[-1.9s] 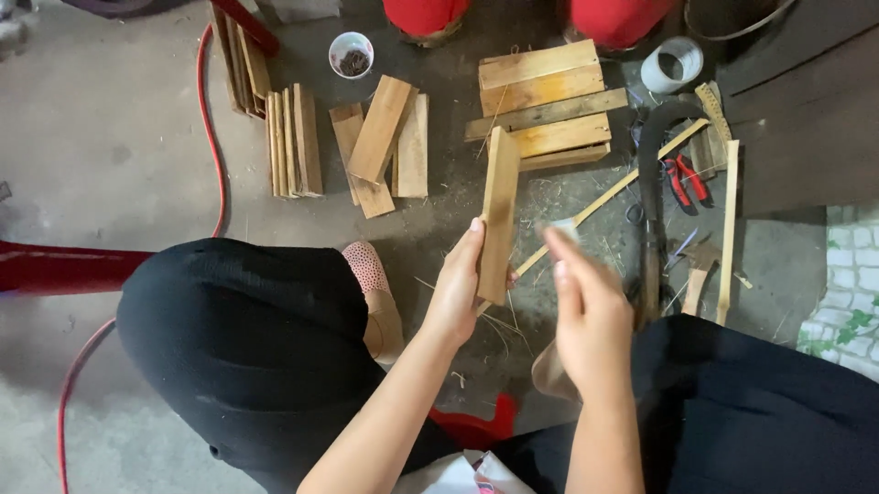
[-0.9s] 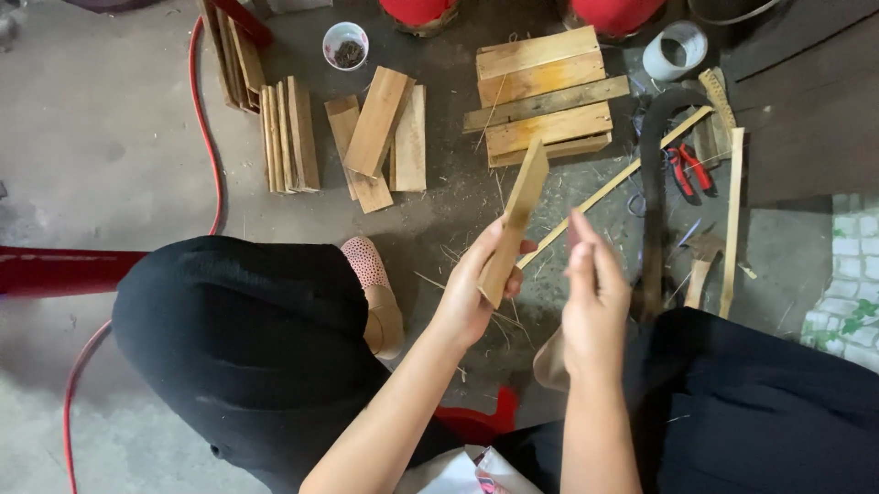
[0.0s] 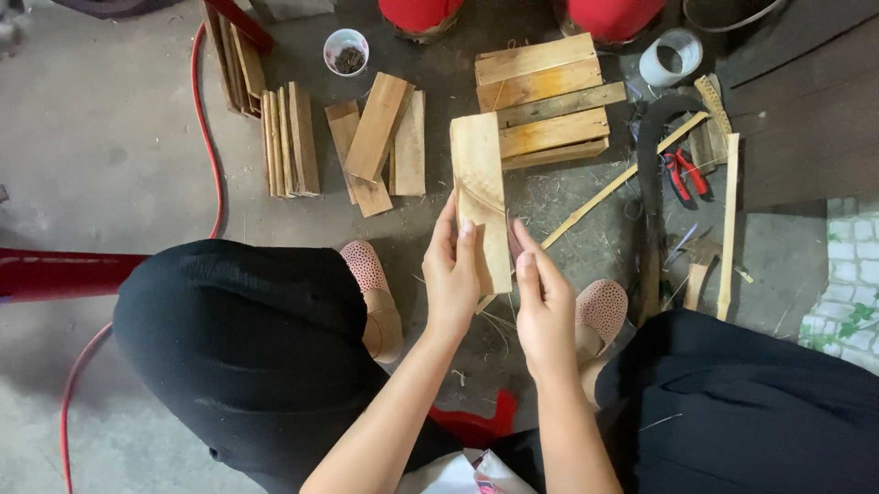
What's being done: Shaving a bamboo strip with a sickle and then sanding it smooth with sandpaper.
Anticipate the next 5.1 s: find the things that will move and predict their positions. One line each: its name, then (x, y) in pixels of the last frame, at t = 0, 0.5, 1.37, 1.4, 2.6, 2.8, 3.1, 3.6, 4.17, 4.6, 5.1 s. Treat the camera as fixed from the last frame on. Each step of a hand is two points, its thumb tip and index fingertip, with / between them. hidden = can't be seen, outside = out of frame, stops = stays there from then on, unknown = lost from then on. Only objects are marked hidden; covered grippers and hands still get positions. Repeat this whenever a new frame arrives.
short flat wooden plank: (482, 203) (510, 221) (489, 220) (488, 218) (504, 215) (490, 218) (465, 217) (484, 224) (520, 225) (505, 220) (488, 224)
maroon sandpaper piece: (512, 239) (539, 236) (546, 236) (550, 233) (526, 223) (572, 222) (607, 238) (620, 238) (560, 240) (536, 236) (556, 234)
left hand: (462, 222)/(449, 189) (484, 231)/(479, 197) (469, 235)/(489, 214) (467, 233)/(487, 209) (488, 226)/(498, 215) (464, 233)/(479, 217) (465, 239)/(480, 249) (475, 240)/(440, 209) (494, 235)/(504, 211) (519, 250)/(497, 219) (491, 231)/(485, 209)
right hand: (525, 253)/(519, 219) (548, 249)/(548, 220) (546, 254)/(544, 213) (549, 255)/(549, 211) (529, 250)/(525, 215) (565, 243)/(564, 205) (594, 250)/(619, 218) (607, 244)/(634, 222) (582, 238)/(579, 219) (556, 254)/(550, 220) (595, 249)/(608, 215)

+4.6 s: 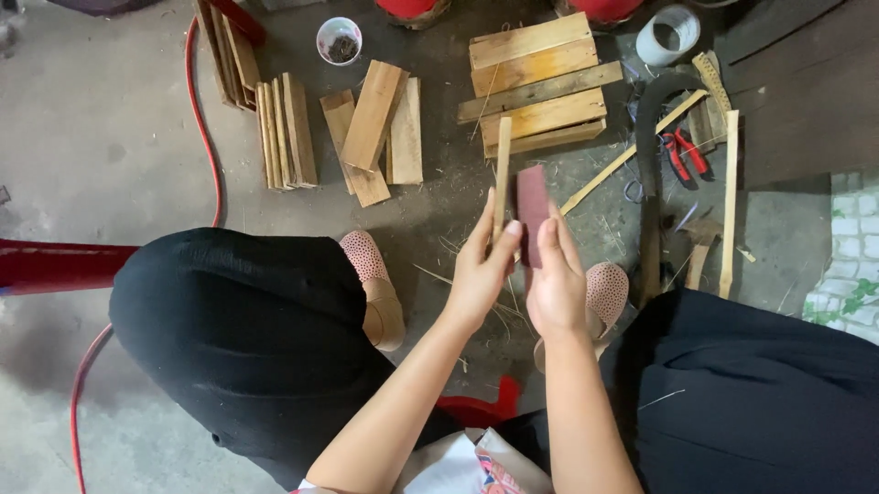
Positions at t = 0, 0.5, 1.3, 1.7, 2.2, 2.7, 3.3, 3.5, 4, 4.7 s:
short flat wooden plank: (501, 199) (484, 202) (504, 193) (532, 215) (485, 204) (490, 199) (507, 208) (518, 210) (528, 224) (533, 234)
maroon sandpaper piece: (533, 214) (553, 210) (616, 222) (581, 223) (575, 223) (544, 220) (555, 220) (562, 193) (621, 194) (611, 200)
left hand: (515, 228)/(494, 198) (487, 208)/(482, 188) (508, 229)/(499, 178) (530, 237)/(537, 203) (475, 210)/(482, 189) (474, 206)/(485, 187) (488, 213)/(501, 201) (504, 222)/(511, 199) (511, 230)/(515, 209) (514, 233)/(532, 215)
right hand: (553, 231)/(547, 198) (591, 224)/(605, 190) (630, 228)/(648, 196) (604, 218)/(610, 193) (604, 224)/(602, 197) (561, 218)/(554, 186) (572, 220)/(569, 185) (546, 220)/(551, 170) (597, 219)/(608, 174) (611, 211)/(615, 180)

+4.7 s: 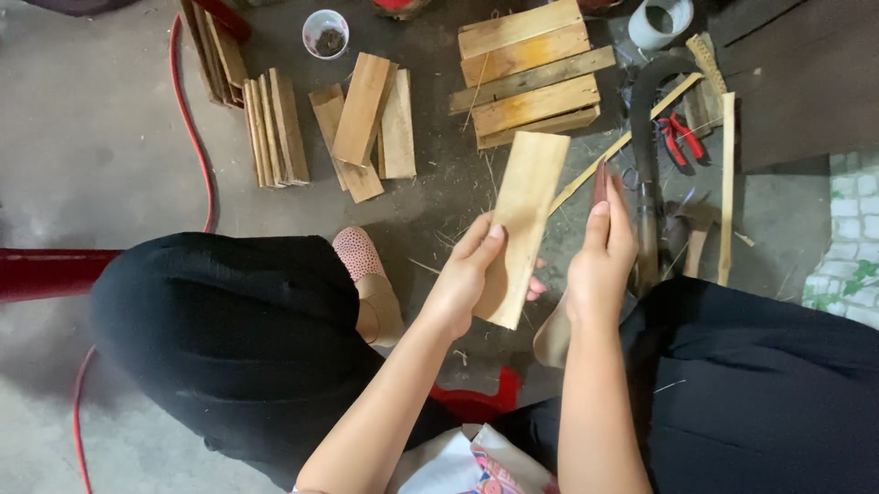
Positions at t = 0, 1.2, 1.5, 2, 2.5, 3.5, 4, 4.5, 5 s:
short flat wooden plank: (522, 229) (529, 242) (527, 244) (482, 209) (419, 182) (440, 194) (414, 191) (434, 201) (417, 196)
maroon sandpaper piece: (600, 192) (587, 187) (584, 190) (512, 203) (460, 225) (533, 209) (508, 214) (532, 215) (508, 216)
left hand: (502, 229)/(521, 210) (524, 240)/(531, 221) (509, 233)/(512, 215) (467, 213)/(459, 197) (402, 196)/(397, 182) (481, 206)/(440, 195) (459, 194)/(417, 191) (477, 201)/(442, 200) (461, 194)/(422, 193)
right hand: (601, 204)/(604, 172) (585, 197)/(596, 160) (582, 207)/(591, 168) (515, 210)/(513, 175) (469, 239)/(454, 206) (546, 217)/(547, 186) (507, 234)/(511, 195) (538, 220)/(539, 193) (502, 240)/(511, 201)

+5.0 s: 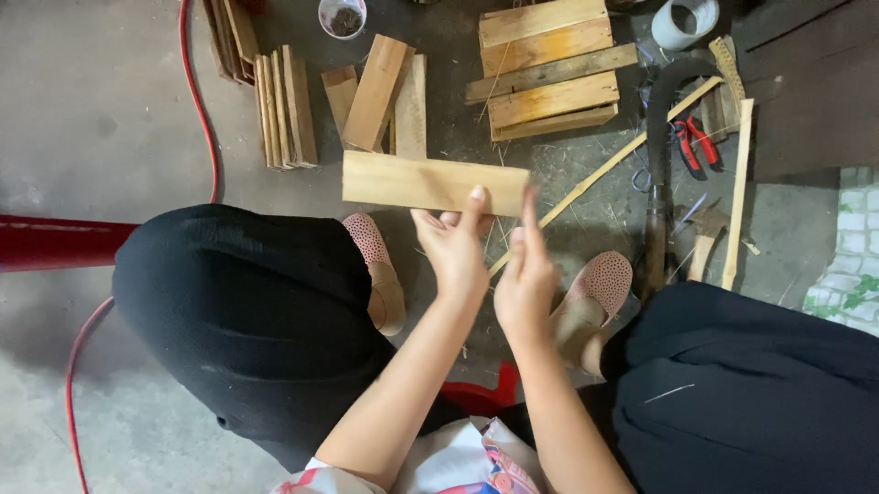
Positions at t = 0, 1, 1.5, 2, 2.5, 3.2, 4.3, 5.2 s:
short flat wooden plank: (435, 184) (420, 182) (466, 197) (434, 187) (471, 201) (461, 195) (443, 161) (469, 198)
maroon sandpaper piece: (527, 210) (509, 212) (560, 204) (520, 214) (562, 202) (552, 201) (557, 212) (575, 219)
left hand: (481, 184)/(440, 181) (453, 182)/(426, 184) (499, 203)/(469, 198) (469, 183)/(439, 182) (501, 204)/(474, 197) (494, 199)/(463, 194) (479, 185)/(415, 159) (469, 189)/(450, 185)
right hand: (520, 234)/(531, 195) (523, 239)/(522, 217) (558, 223)/(563, 199) (518, 244)/(521, 218) (561, 231)/(570, 205) (543, 231)/(556, 202) (576, 228)/(579, 208) (569, 223)/(585, 194)

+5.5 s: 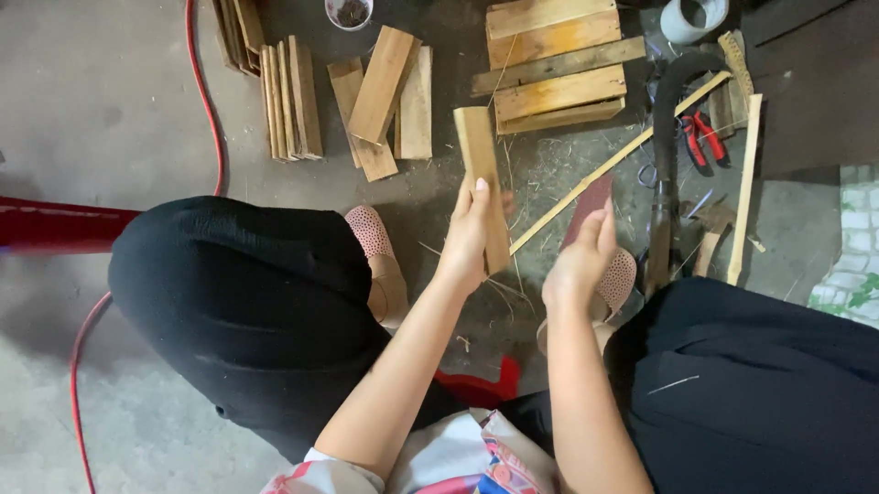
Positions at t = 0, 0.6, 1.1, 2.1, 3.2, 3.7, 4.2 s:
short flat wooden plank: (485, 188) (506, 206) (503, 184) (440, 165) (443, 177) (434, 172) (478, 179)
maroon sandpaper piece: (589, 210) (538, 207) (552, 205) (499, 216) (522, 217) (492, 211) (559, 199)
left hand: (481, 181)/(475, 168) (516, 197)/(498, 190) (486, 184)/(473, 161) (427, 174)/(406, 161) (425, 185)/(415, 183) (416, 186)/(403, 183) (489, 179)/(477, 186)
right hand: (598, 219)/(604, 202) (555, 209)/(552, 185) (577, 214)/(573, 192) (520, 233)/(517, 208) (541, 244)/(543, 215) (487, 249)/(494, 210) (568, 226)/(569, 194)

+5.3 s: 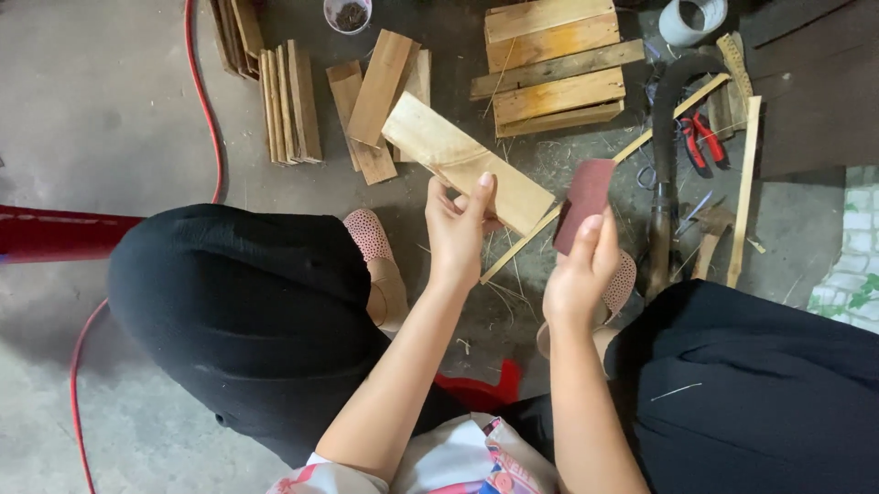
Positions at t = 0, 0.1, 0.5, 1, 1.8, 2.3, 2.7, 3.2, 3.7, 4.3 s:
short flat wooden plank: (468, 165) (473, 161) (459, 152) (504, 178) (530, 197) (520, 189) (541, 218) (546, 247) (530, 237) (526, 222)
maroon sandpaper piece: (584, 204) (570, 203) (557, 201) (557, 220) (562, 210) (601, 207) (607, 198) (640, 193) (610, 204) (627, 202)
left hand: (486, 174)/(468, 176) (492, 178)/(473, 178) (483, 175)/(462, 167) (513, 214)/(493, 208) (520, 230)/(503, 172) (506, 187)/(507, 180) (535, 207)/(541, 217) (548, 243)/(543, 255) (538, 276)/(532, 206) (534, 253)/(535, 188)
right hand: (598, 233)/(598, 203) (583, 229)/(583, 202) (574, 225)/(571, 199) (569, 223)/(568, 210) (586, 207)/(577, 190) (629, 223)/(628, 209) (631, 213)/(635, 199) (674, 208)/(665, 181) (633, 210)/(621, 194) (609, 198)/(605, 180)

